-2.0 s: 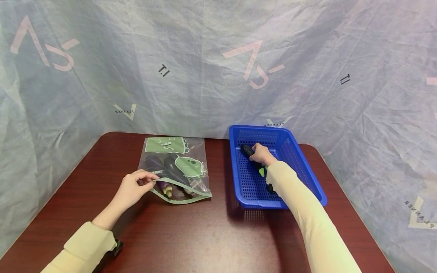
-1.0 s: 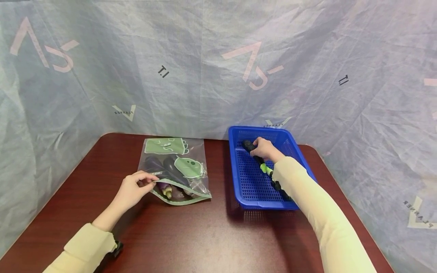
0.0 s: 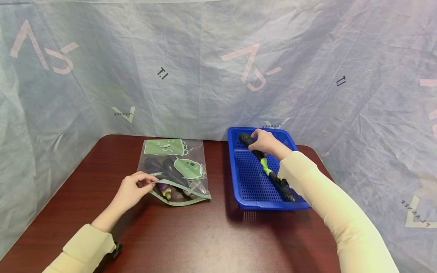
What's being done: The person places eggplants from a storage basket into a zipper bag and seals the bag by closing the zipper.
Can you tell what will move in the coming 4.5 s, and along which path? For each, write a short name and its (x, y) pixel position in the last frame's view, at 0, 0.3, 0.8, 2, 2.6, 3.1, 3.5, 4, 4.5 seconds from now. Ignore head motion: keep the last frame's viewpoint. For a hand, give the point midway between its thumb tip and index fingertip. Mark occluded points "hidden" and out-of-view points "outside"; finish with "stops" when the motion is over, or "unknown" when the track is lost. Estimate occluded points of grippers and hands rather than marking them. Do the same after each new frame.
thick dark eggplant with green stem: (253, 147) (253, 145) (251, 140) (232, 150) (225, 158) (219, 164) (213, 173) (205, 183) (200, 192)
right hand: (251, 143) (250, 140) (248, 135) (228, 146) (222, 156) (216, 165) (211, 173) (204, 182) (195, 189)

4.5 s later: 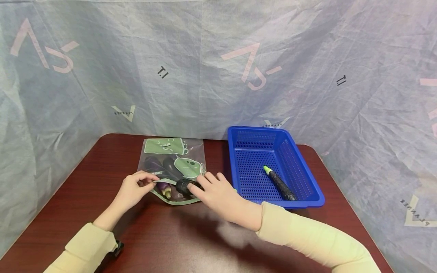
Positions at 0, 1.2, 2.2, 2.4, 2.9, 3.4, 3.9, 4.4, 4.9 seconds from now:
thick dark eggplant with green stem: (200, 190) (200, 200) (195, 197) (192, 196) (191, 196) (189, 197) stops
right hand: (195, 188) (192, 204) (186, 199) (183, 199) (182, 197) (188, 202) (199, 206) (202, 205) (196, 203)

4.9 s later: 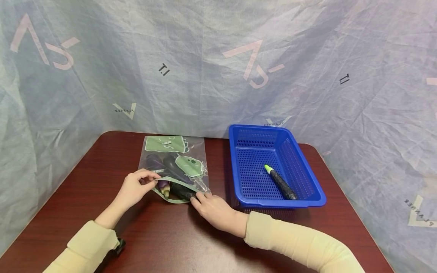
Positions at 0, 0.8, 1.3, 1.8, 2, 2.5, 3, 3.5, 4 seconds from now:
thick dark eggplant with green stem: (187, 195) (181, 190) (181, 190) (181, 191) (180, 191) (177, 188) (174, 186) (172, 185) (170, 183)
right hand: (196, 201) (186, 196) (191, 198) (193, 200) (191, 200) (187, 197) (182, 195) (180, 192) (179, 191)

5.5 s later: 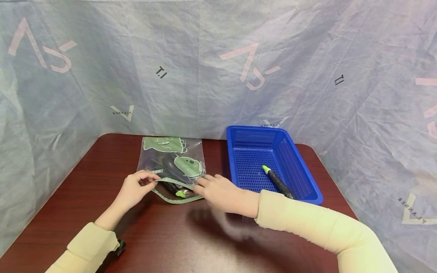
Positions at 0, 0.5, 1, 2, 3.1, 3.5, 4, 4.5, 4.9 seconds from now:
right hand: (201, 192) (213, 182) (230, 167) (266, 161) (279, 177) (279, 181) stops

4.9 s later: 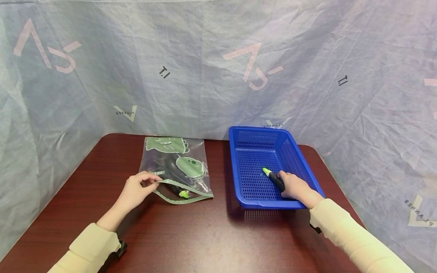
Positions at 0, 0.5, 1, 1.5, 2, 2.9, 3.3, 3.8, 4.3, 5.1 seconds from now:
slim dark eggplant with green stem: (281, 184) (281, 183) (279, 178) (275, 174) (272, 169) (261, 157) (253, 153) (236, 153) (221, 161) (209, 181)
right hand: (281, 185) (280, 184) (278, 178) (275, 174) (272, 169) (260, 156) (251, 152) (236, 154) (223, 165) (210, 184)

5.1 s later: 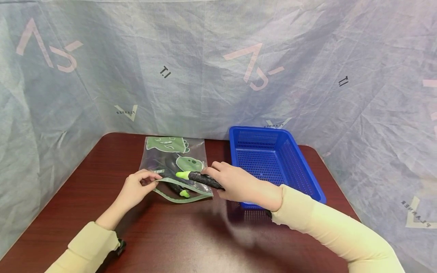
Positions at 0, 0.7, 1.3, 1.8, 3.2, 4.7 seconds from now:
slim dark eggplant with green stem: (209, 180) (201, 195) (200, 199) (198, 202) (188, 200) (186, 198)
right hand: (210, 183) (203, 196) (203, 200) (200, 204) (186, 199) (192, 212)

